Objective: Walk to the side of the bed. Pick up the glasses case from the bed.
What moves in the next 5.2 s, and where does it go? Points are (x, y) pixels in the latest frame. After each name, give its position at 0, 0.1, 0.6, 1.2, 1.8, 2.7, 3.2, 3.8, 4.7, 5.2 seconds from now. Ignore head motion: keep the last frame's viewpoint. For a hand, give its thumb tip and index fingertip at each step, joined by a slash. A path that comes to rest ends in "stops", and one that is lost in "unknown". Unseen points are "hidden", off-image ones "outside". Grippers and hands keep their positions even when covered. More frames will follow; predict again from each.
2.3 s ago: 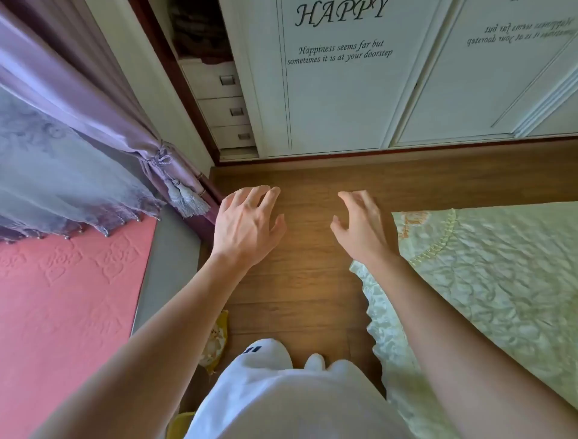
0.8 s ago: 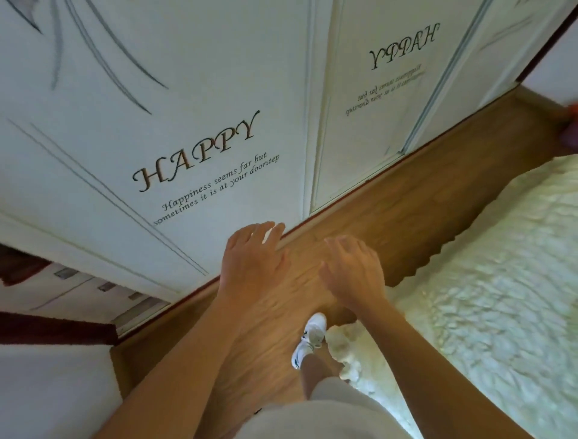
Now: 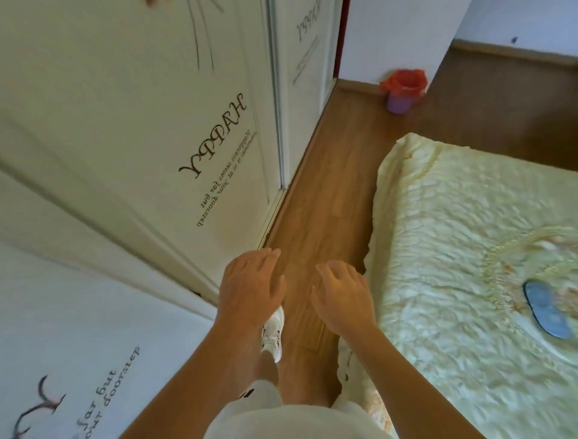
light blue eye mask with black lining: (547, 309) (547, 309) (547, 309) (547, 309) (547, 309) (547, 309) (551, 314) (572, 299) outside outside
left hand: (279, 278)/(274, 258) (282, 247)/(279, 230) (349, 173)/(351, 161) (463, 173)/(468, 166) (542, 206)/(549, 208) (545, 281)/(560, 285) (530, 300)/(551, 305) (552, 300)/(551, 299) outside outside
right hand: (314, 288)/(319, 273) (314, 260)/(318, 250) (365, 197)/(376, 190) (472, 198)/(487, 201) (535, 245)/(556, 255) (541, 312)/(559, 315) (541, 324)/(556, 322) outside outside outside

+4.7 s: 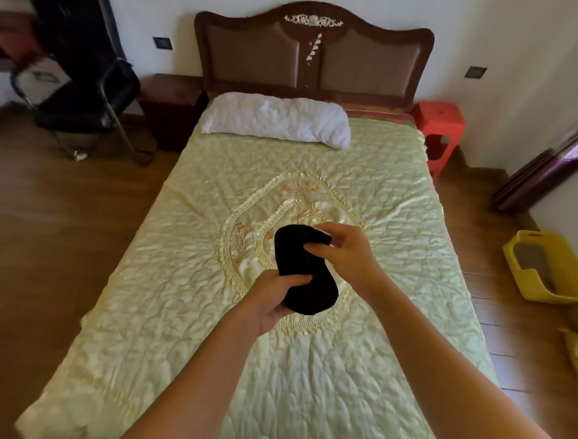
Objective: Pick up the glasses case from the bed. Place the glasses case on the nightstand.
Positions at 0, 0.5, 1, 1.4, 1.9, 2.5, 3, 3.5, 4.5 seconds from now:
light blue eye mask with black lining: (304, 269) (304, 269) (294, 265) (265, 293) (181, 374) outside outside hidden outside
left hand: (310, 280)/(311, 276) (290, 255)/(312, 263) (300, 264)/(299, 258) (271, 290)/(268, 281) (186, 367)/(184, 355) outside outside unknown
right hand: (308, 248)/(304, 236) (334, 271)/(312, 263) (343, 262)/(338, 241) (302, 297)/(300, 288) (223, 364)/(220, 357) outside outside outside outside

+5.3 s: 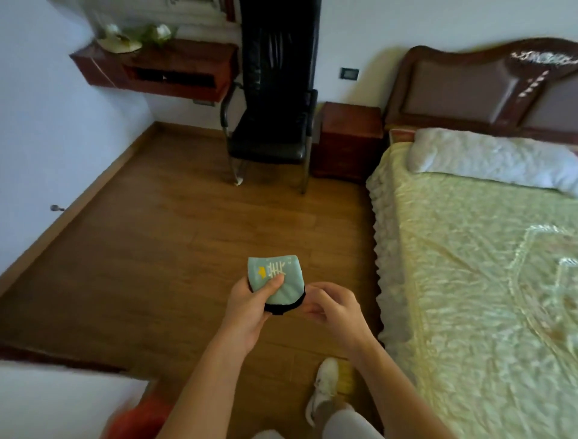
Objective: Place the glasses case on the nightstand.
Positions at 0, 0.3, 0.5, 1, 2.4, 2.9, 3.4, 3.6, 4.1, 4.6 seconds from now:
light blue eye mask with black lining: (277, 283) (311, 220) (337, 176) (357, 120) (371, 44) (367, 51) (356, 88) (351, 104) (349, 113) (349, 111)
left hand: (284, 279)/(279, 272) (318, 216)/(313, 214) (343, 173)/(337, 173) (363, 117)/(356, 120) (373, 41)/(370, 45) (369, 49)/(366, 53) (357, 87)/(355, 90) (351, 103)/(350, 104) (349, 113)/(345, 114) (352, 118)/(351, 115)
right hand: (306, 290)/(298, 292) (335, 230)/(328, 232) (357, 181)/(349, 186) (372, 126)/(366, 132) (381, 45)/(378, 47) (376, 50)/(373, 53) (364, 82)/(364, 87) (363, 105)/(364, 107) (361, 123)/(361, 122) (361, 125)/(361, 123)

